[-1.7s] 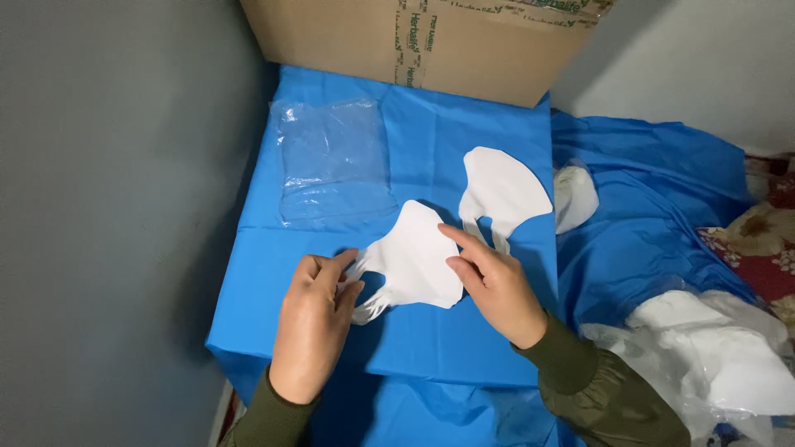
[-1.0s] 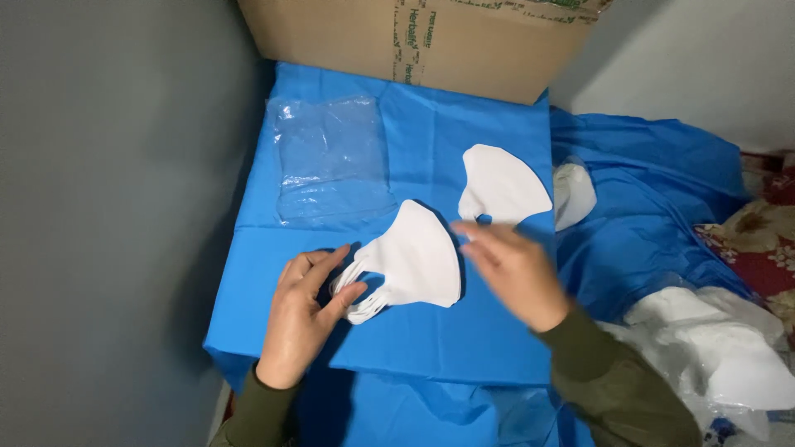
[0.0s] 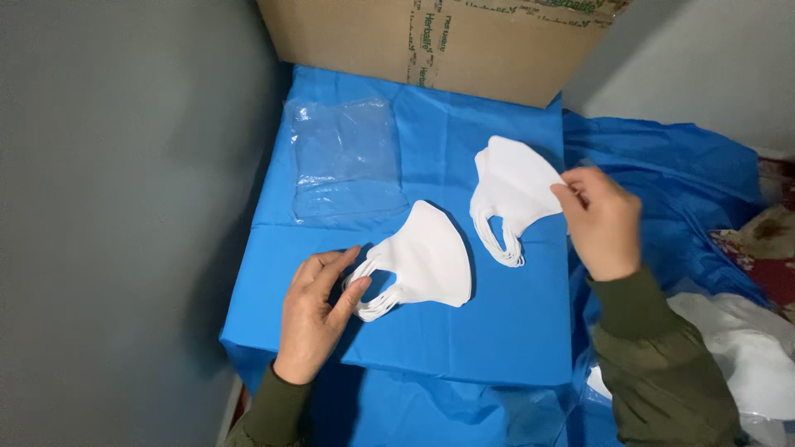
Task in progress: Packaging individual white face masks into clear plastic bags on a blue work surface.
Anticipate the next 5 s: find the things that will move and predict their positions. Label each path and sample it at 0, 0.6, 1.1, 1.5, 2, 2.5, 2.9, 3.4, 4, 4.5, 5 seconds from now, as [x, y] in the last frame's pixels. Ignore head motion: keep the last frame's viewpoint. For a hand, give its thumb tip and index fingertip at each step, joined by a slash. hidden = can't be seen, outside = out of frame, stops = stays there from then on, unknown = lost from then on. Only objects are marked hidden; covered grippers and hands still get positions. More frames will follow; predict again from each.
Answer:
white face mask: [519, 181] [438, 235] [423, 256] [423, 257] [423, 257] [423, 257] hidden hidden hidden hidden hidden
white face mask: hidden [513, 187] [513, 187] [513, 187] [511, 187] [512, 187] [429, 265] [420, 254] stops
left hand: [366, 282]/[357, 247] [374, 278]/[368, 240] [364, 288]/[364, 247] [368, 287]/[361, 245] [354, 281]/[348, 242] [356, 277]/[347, 243] [397, 311]/[356, 228] [368, 286]/[363, 246] [360, 284]/[361, 256] [347, 275]/[335, 243] [351, 280]/[344, 247]
right hand: [555, 189]/[562, 184] [481, 261]/[484, 207] [462, 273]/[451, 241] [483, 258]/[474, 230] [528, 196]/[550, 164] [547, 189]/[551, 183] [489, 271]/[484, 230] [464, 264]/[456, 226] [462, 266]/[440, 247] [531, 199]/[551, 154] [528, 206]/[545, 156]

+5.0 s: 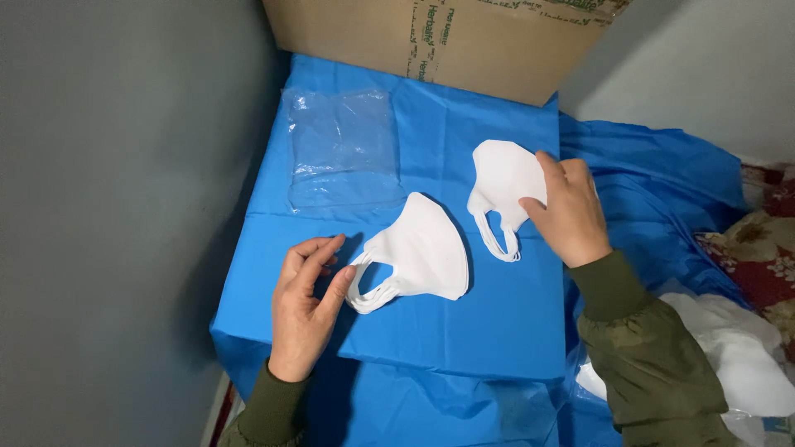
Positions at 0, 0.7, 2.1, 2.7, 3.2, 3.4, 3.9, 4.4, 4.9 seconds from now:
white face mask: [507, 181] [453, 244] [422, 249] [422, 249] hidden hidden hidden hidden hidden
white face mask: hidden [509, 182] [509, 182] [503, 185] [458, 248] [443, 240] [426, 246] stops
left hand: [350, 271]/[343, 237] [399, 298]/[362, 215] [356, 272]/[347, 239] [347, 267]/[340, 237] [414, 306]/[380, 214] [387, 277]/[377, 229] [365, 278]/[362, 239] [360, 289]/[359, 244] [355, 269]/[345, 231]
right hand: [524, 203]/[542, 154] [507, 255]/[499, 228] [524, 194]/[540, 157] [532, 192]/[537, 178] [514, 264]/[512, 208] [487, 258]/[481, 208] [466, 252]/[455, 217] [460, 259]/[443, 232] [525, 204]/[540, 166]

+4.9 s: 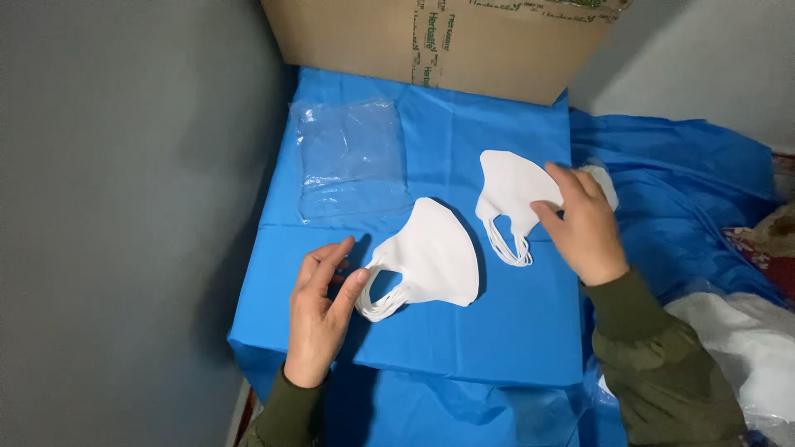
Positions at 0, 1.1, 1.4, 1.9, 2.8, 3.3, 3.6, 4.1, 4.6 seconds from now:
white face mask: [515, 190] [467, 243] [447, 242] [429, 254] stops
white face mask: hidden [516, 186] [516, 186] [516, 186] [516, 186] [513, 189] [515, 188] [512, 191] [492, 226]
left hand: [362, 275]/[352, 238] [414, 301]/[369, 219] [373, 276]/[372, 243] [376, 290]/[370, 245] [364, 281]/[347, 241] [362, 282]/[347, 244] [362, 282]/[347, 245] [362, 284]/[347, 245] [407, 301]/[359, 211]
right hand: [535, 204]/[549, 165] [521, 257]/[518, 221] [488, 257]/[489, 209] [468, 263]/[461, 230] [531, 203]/[548, 153] [526, 201]/[540, 163] [528, 204]/[543, 157] [530, 208]/[531, 156] [536, 236]/[528, 204]

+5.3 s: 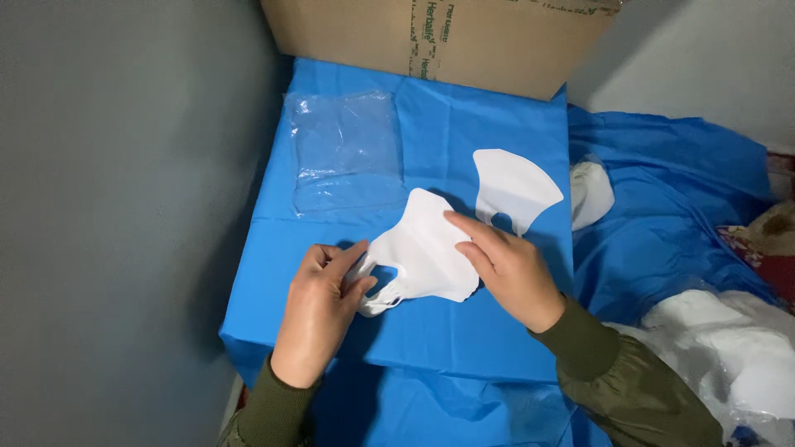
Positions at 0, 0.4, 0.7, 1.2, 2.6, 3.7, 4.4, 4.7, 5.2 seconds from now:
white face mask: [514, 187] [514, 187] [507, 186] [508, 192] [418, 251] hidden hidden hidden hidden
stack of white face masks: [427, 251] [427, 251] [427, 251] [427, 251] [427, 251] [430, 252] [432, 251] [436, 261] [432, 316]
left hand: [367, 279]/[362, 246] [367, 277]/[341, 240] [351, 278]/[336, 236] [352, 277]/[337, 231] [376, 274]/[350, 239] [429, 245]/[394, 225] [434, 238]/[404, 213] [429, 265]/[419, 232] [431, 321]/[418, 291]
right hand: [464, 246]/[449, 216] [503, 209]/[502, 187] [526, 188]/[542, 146] [544, 177]/[542, 175] [466, 250]/[469, 214] [456, 268]/[472, 224] [457, 267]/[473, 225] [455, 282]/[481, 215] [449, 325]/[461, 264]

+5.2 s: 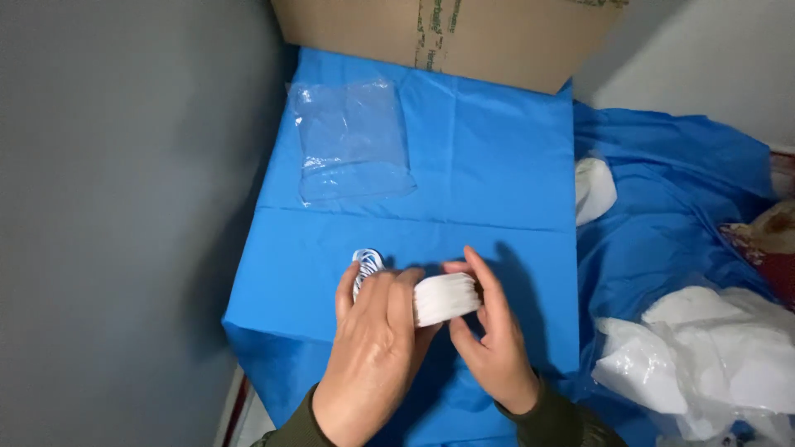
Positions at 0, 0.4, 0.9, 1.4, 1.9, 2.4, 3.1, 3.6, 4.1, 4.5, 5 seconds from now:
stack of white face masks: [440, 299] [442, 300] [442, 309] [435, 309] [423, 305] [428, 284] [417, 271] [407, 263] [408, 253] [407, 246] [413, 248]
clear plastic bag: [353, 142] [353, 142] [353, 142] [353, 142] [353, 142] [353, 142] [353, 142] [391, 172] [392, 154] [393, 155] [397, 172]
left hand: [437, 307]/[424, 276] [437, 308]/[423, 277] [430, 310]/[426, 295] [424, 317]/[419, 297] [417, 313]/[407, 294] [371, 340]/[370, 283] [325, 179]/[325, 132] [371, 207]/[379, 203] [365, 195]/[367, 193] [372, 208]/[366, 205] [396, 231]/[352, 188]
right hand: [454, 313]/[466, 252] [453, 318]/[470, 260] [449, 327]/[462, 264] [446, 324]/[461, 259] [468, 313]/[491, 239] [467, 282]/[471, 230] [450, 275]/[450, 229] [438, 267]/[436, 220] [431, 248]/[421, 207] [433, 240]/[417, 217] [437, 241]/[426, 220]

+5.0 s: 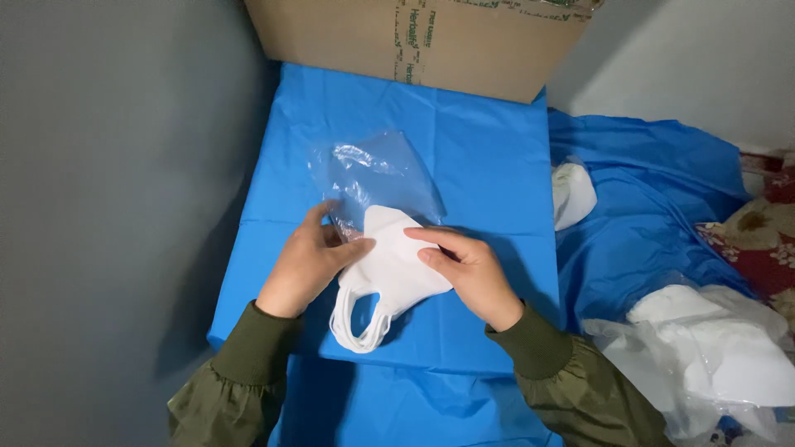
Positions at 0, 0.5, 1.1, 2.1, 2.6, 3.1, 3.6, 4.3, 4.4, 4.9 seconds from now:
stack of white face masks: [395, 261] [385, 257] [377, 246] [369, 208] [341, 184] [338, 195] [340, 195] [342, 206] stops
clear plastic bag: [378, 186] [375, 194] [375, 202] [361, 202] [338, 194] [336, 202] [336, 200] [342, 213] stops
left hand: [377, 244]/[335, 203] [364, 248]/[342, 219] [349, 235]/[343, 224] [335, 275]/[342, 223] [334, 271]/[330, 212] [307, 276]/[293, 237] [349, 241]/[329, 207] [345, 276]/[314, 239] [342, 273]/[317, 227] [339, 255]/[332, 218]
right hand: [419, 253]/[408, 233] [403, 322]/[391, 234] [417, 258]/[382, 231] [380, 228]/[342, 210] [357, 203]/[311, 181] [379, 243]/[353, 213] [372, 253]/[363, 221] [369, 286]/[376, 249] [358, 307]/[358, 266] [357, 352]/[363, 296]

